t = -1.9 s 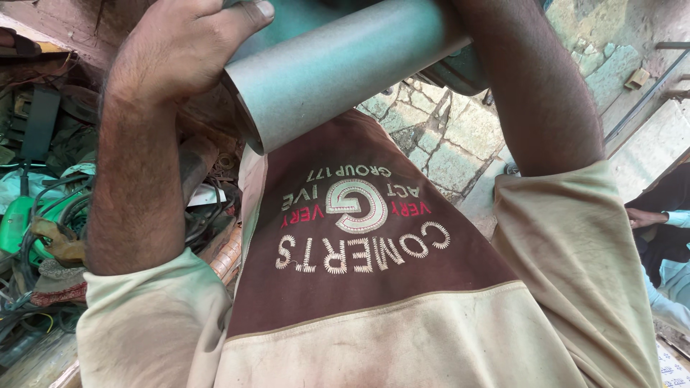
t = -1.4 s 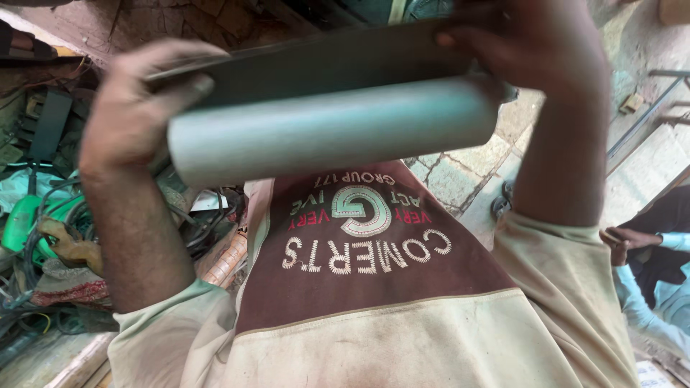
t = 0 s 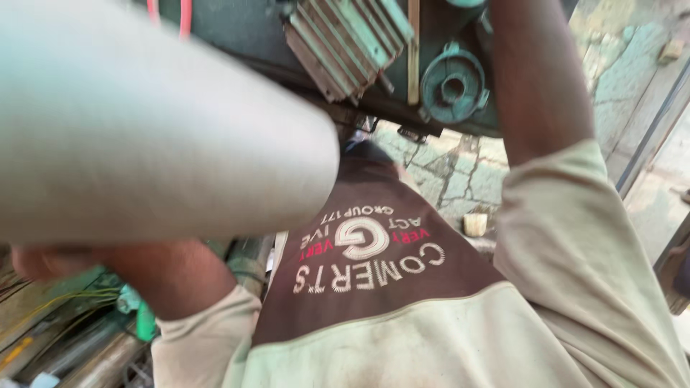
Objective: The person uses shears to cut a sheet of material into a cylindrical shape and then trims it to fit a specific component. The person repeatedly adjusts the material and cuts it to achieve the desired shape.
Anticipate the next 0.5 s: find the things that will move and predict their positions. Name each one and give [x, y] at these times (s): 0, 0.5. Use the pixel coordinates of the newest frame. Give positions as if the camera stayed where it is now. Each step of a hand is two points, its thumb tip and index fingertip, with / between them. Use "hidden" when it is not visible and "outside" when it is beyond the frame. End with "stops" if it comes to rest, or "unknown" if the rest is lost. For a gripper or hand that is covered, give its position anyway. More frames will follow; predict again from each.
rolled grey sheet: [162, 135] [122, 87]
left hand: outside [12, 69]/outside

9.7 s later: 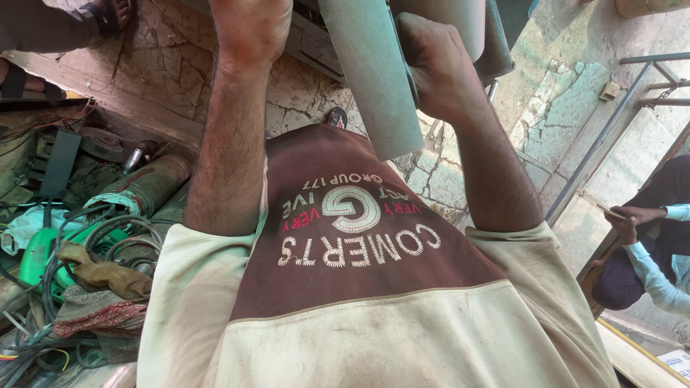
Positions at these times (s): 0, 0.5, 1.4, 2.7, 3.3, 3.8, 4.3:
grey sheet strip: hidden [368, 74] [363, 74] [233, 49] outside outside [364, 86]
metal shears: [404, 56] [396, 37] [388, 16] hidden hidden hidden hidden
right hand: [364, 60]/[387, 46] [364, 33]/[370, 3] [349, 14]/outside [397, 23]/outside unknown

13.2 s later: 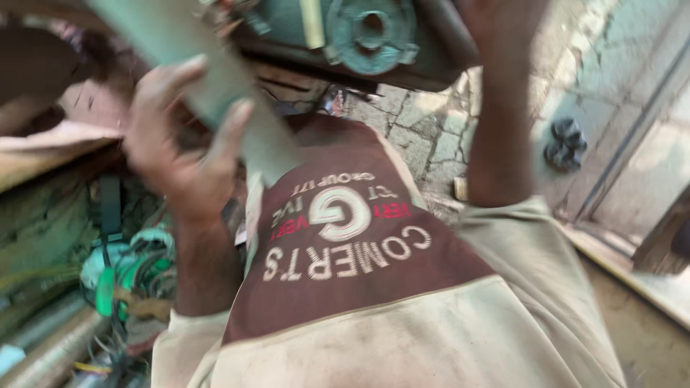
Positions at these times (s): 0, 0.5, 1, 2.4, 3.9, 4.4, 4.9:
grey sheet strip: [199, 70] outside outside outside outside outside outside
metal shears: hidden outside [434, 117] [358, 85] [368, 74] [373, 82] [368, 69]
left hand: [246, 102]/[199, 73] [254, 17]/outside outside outside unknown

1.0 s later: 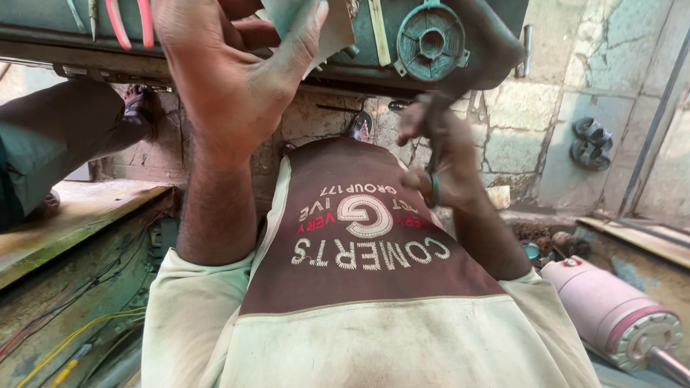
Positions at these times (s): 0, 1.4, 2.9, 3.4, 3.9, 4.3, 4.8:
grey sheet strip: [313, 24] [334, 41] [350, 9] [357, 29] [351, 36] [341, 59] [365, 70]
metal shears: [437, 129] [380, 115] [386, 107] [390, 112] [385, 104] [379, 110] [387, 111]
left hand: [315, 13]/outside [347, 55]/outside [361, 12]/outside [368, 44]/outside outside [346, 13]/outside [366, 48]/outside
right hand: [402, 167]/[409, 135] [365, 180]/[374, 140] [356, 162]/[369, 116] [354, 170]/[379, 118] [354, 162]/[377, 130] [354, 151]/[364, 120] [354, 143]/[364, 106]

